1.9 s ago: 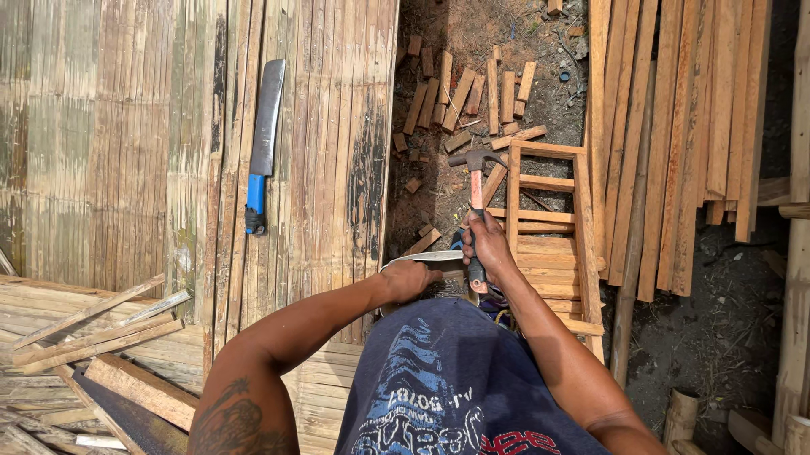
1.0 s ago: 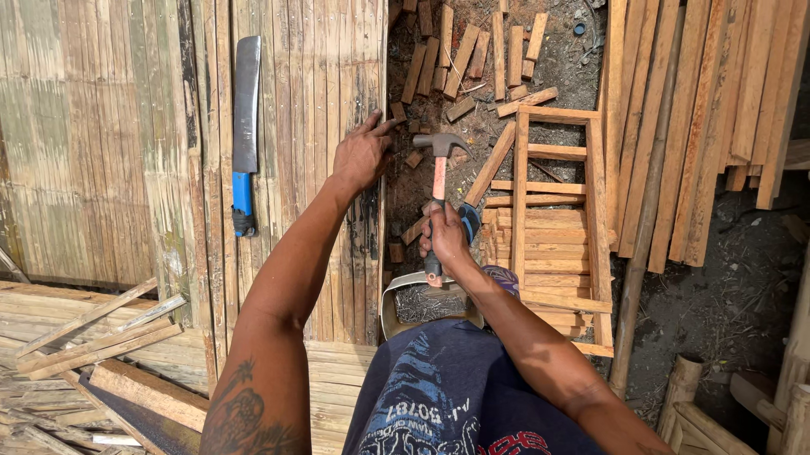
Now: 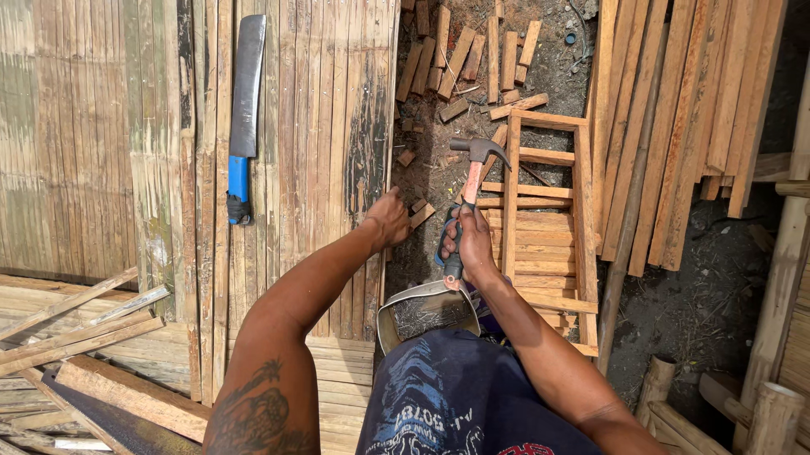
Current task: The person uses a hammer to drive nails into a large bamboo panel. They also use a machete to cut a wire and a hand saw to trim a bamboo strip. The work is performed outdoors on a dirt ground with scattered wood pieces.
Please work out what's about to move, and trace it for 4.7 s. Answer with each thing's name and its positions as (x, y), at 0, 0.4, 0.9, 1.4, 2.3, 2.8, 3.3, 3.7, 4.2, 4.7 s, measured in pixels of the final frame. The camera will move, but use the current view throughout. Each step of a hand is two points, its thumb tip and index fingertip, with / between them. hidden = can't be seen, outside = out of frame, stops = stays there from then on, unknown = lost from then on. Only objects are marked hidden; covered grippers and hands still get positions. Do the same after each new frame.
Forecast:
claw hammer with pink and black handle: (467, 200) (459, 192) (417, 190) (492, 184) (451, 266) (465, 312) (461, 328) (454, 333) (452, 325) (448, 325)
left hand: (396, 229)/(385, 221) (396, 233)/(382, 226) (404, 230)/(392, 222) (407, 299)/(404, 292) (408, 361)/(419, 350) (416, 385)/(419, 378) (389, 311)/(394, 303) (388, 262)/(373, 274) (389, 253)/(375, 261) (389, 294)/(406, 280)
right hand: (465, 207)/(456, 215) (448, 197)/(437, 204) (432, 194)/(421, 203) (470, 190)/(461, 194) (450, 263)/(444, 273) (463, 310)/(455, 320) (460, 331)/(452, 339) (454, 339)/(443, 344) (441, 329)/(432, 334) (443, 328)/(435, 334)

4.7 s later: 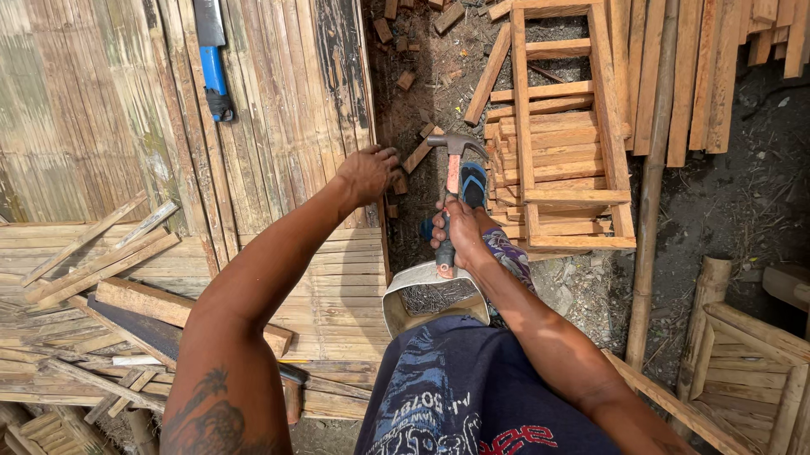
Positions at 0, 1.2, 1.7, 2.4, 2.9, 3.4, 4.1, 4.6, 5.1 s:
claw hammer with pink and black handle: (452, 196) (434, 202) (462, 173) (428, 186) (347, 162) (293, 136) (292, 137) (314, 49) outside
left hand: (387, 177)/(405, 164) (382, 199)/(373, 193) (365, 201)/(391, 191) (367, 205)/(388, 204) (260, 201)/(249, 186) (214, 203)/(189, 207) (186, 170)/(174, 165) (274, 112)/(269, 121) outside
right hand: (448, 200)/(440, 208) (433, 201)/(427, 211) (456, 176)/(445, 187) (420, 189)/(416, 200) (349, 177)/(353, 178) (304, 145)/(313, 135) (297, 152)/(306, 145) (307, 72)/(321, 74) outside

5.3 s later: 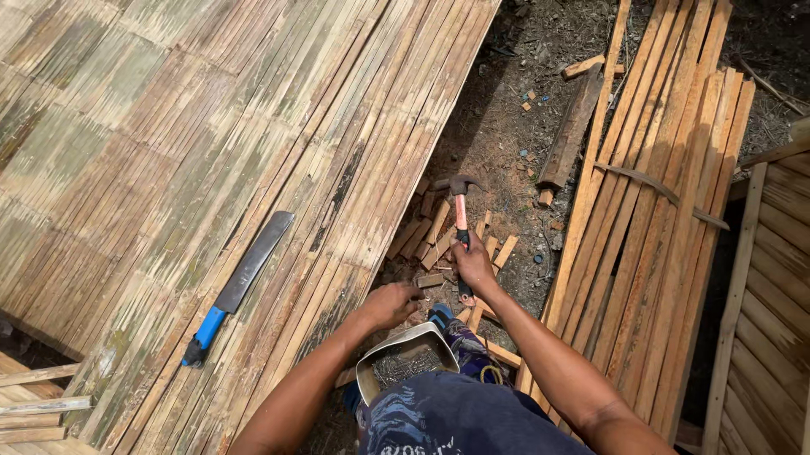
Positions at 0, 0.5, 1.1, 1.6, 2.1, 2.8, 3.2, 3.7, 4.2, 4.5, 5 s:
claw hammer with pink and black handle: (462, 230) (542, 144) (594, 3) outside outside outside outside outside outside outside outside
long thin bamboo strip: (382, 101) (382, 101) (382, 101) (382, 101) outside outside outside outside outside outside outside
left hand: (418, 305)/(422, 295) (490, 233)/(484, 233) (512, 105)/(508, 110) outside outside outside outside outside outside outside outside
right hand: (453, 239)/(456, 240) (531, 149)/(533, 155) (583, 10)/(584, 17) outside outside outside outside outside outside outside outside

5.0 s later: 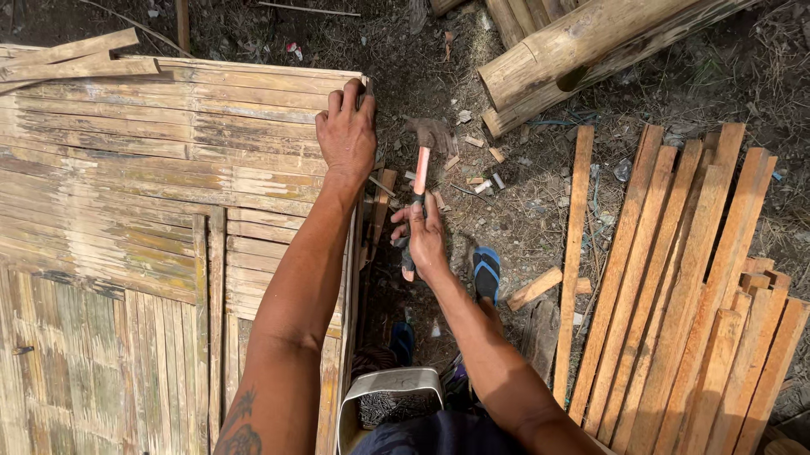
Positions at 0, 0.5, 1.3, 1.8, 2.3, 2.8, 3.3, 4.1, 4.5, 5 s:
claw hammer with pink and black handle: (418, 197) (432, 187) (443, 198) (423, 203) (423, 288) (423, 326) (427, 322) (431, 309) (402, 294) (431, 299)
long thin bamboo strip: (349, 354) (336, 354) (318, 370) (309, 424) outside stops
left hand: (364, 115)/(367, 99) (366, 116)/(369, 107) (353, 152)/(348, 97) (364, 182)/(347, 113) (393, 387)/(396, 380) (386, 369)/(389, 358) (388, 379)/(395, 370) (368, 229)/(367, 217) (367, 228)/(366, 224) (366, 345)/(335, 340)
right hand: (415, 201)/(412, 192) (430, 186)/(416, 184) (435, 190)/(422, 188) (422, 201)/(411, 212) (422, 289)/(416, 299) (423, 326)/(415, 336) (427, 320)/(419, 331) (429, 312)/(417, 314) (412, 295)/(401, 303) (436, 295)/(420, 301)

